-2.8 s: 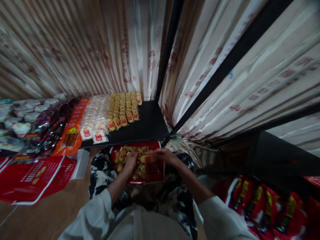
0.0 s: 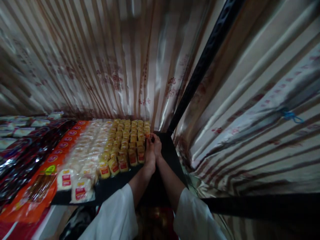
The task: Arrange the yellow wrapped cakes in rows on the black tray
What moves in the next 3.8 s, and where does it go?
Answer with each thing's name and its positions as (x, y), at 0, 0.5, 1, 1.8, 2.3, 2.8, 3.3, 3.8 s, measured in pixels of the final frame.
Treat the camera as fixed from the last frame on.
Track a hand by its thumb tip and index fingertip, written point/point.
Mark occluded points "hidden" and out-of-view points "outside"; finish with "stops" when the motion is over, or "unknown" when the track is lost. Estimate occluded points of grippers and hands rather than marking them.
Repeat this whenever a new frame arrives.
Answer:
yellow wrapped cake with red label: hidden hidden hidden hidden hidden outside (149, 228) (157, 190)
right hand: (149, 138)/(149, 134) (150, 139)/(149, 134) (153, 149)/(150, 144) unknown

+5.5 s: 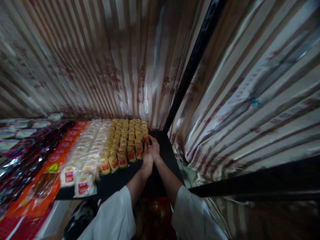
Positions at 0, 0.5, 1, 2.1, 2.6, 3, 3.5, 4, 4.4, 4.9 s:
yellow wrapped cake with red label: hidden hidden hidden hidden hidden hidden (147, 237) (151, 205) (154, 177) (149, 145)
right hand: (148, 141)/(146, 136) (148, 142)/(148, 137) (152, 153)/(149, 147) (152, 235)/(148, 237) (151, 232)/(148, 227) (149, 230)/(145, 226) (155, 235)/(146, 220) (154, 218)/(154, 203) (157, 185)/(156, 175) (152, 150)/(151, 142)

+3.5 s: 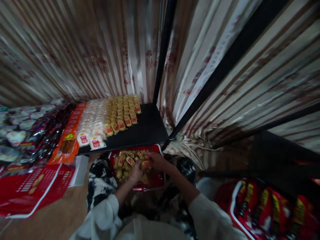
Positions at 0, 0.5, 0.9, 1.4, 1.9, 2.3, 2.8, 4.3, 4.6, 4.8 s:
yellow wrapped cake with red label: (146, 165) (145, 144) (147, 131) (142, 112) (140, 110) stops
left hand: (144, 166)/(145, 159) (145, 149)/(143, 146) (144, 137)/(143, 132) (144, 120)/(142, 116) (144, 118)/(142, 114) (143, 118)/(141, 114) (143, 118)/(142, 114) (141, 174)/(144, 176) unknown
right hand: (150, 162)/(144, 157) (147, 149)/(147, 144) (149, 135)/(148, 130) (145, 116)/(144, 111) (143, 113)/(143, 107) (142, 113)/(141, 108) (143, 114)/(142, 108) (146, 176)/(143, 177) (146, 177)/(143, 174) (145, 174)/(140, 171)

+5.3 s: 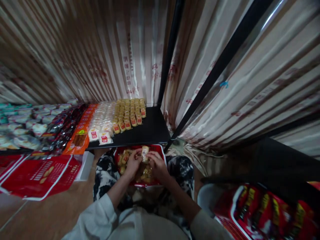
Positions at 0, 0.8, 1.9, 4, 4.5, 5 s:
yellow wrapped cake with red label: (145, 153) (146, 148) (148, 121) (144, 114) stops
left hand: (144, 157)/(143, 151) (140, 144)/(144, 146) (150, 125)/(148, 121) (145, 120)/(147, 119) stops
right hand: (151, 159)/(145, 156) (152, 150)/(149, 145) (151, 124)/(150, 121) (149, 110)/(147, 109) (148, 106)/(143, 105) unknown

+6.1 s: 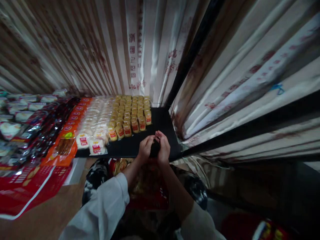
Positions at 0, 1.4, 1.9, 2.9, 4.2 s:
yellow wrapped cake with red label: hidden hidden (133, 176) (155, 126) (149, 121)
left hand: (152, 137)/(157, 137) (122, 171)/(120, 169) (131, 177)/(130, 174) (153, 134)/(152, 128) (148, 134)/(151, 128)
right hand: (162, 137)/(157, 132) (126, 169)/(126, 167) (134, 176)/(135, 172) (157, 130)/(156, 125) (150, 125)/(152, 119)

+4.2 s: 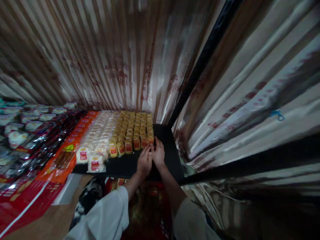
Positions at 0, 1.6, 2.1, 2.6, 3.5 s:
yellow wrapped cake with red label: hidden hidden (130, 198) (136, 199) (140, 151)
left hand: (149, 153)/(152, 146) (109, 204)/(114, 198) (122, 204)/(122, 195) (128, 199)/(131, 190) (135, 171)/(138, 159)

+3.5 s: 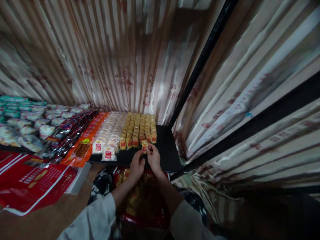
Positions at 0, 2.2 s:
yellow wrapped cake with red label: (145, 145) (147, 139)
left hand: (142, 160)/(144, 151) (120, 205)/(121, 202)
right hand: (147, 148)/(147, 145) (124, 206)/(123, 209)

